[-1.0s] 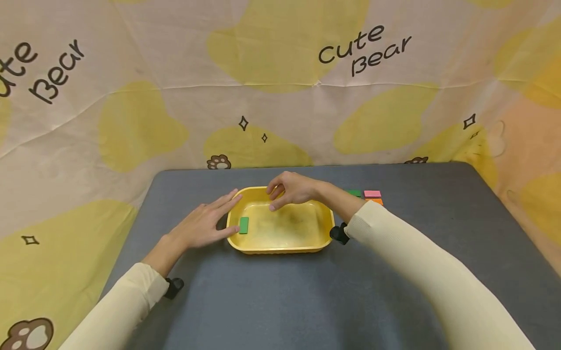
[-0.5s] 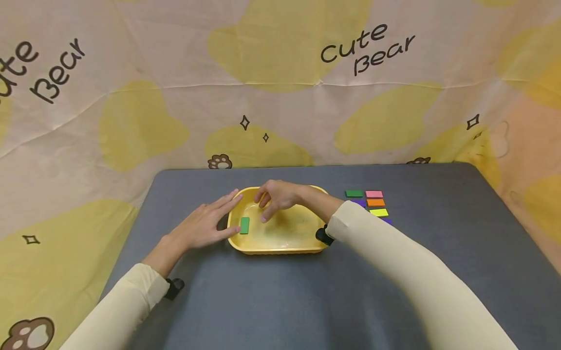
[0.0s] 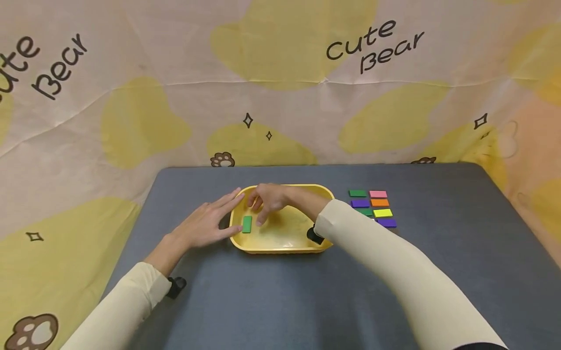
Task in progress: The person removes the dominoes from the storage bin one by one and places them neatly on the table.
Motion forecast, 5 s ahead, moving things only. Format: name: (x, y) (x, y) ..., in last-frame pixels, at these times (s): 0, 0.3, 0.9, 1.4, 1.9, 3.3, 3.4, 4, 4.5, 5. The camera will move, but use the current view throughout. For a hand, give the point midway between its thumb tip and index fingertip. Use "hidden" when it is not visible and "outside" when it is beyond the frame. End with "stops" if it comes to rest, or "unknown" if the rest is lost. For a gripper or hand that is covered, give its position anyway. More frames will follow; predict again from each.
light green domino: (247, 225) (247, 225) (249, 238) (255, 242) (257, 240) (298, 233) (303, 229) (340, 220) (360, 235) (371, 246)
right hand: (249, 216) (247, 222) (246, 231) (247, 235) (252, 236) (297, 228) (303, 225) (343, 217) (363, 231) (375, 244)

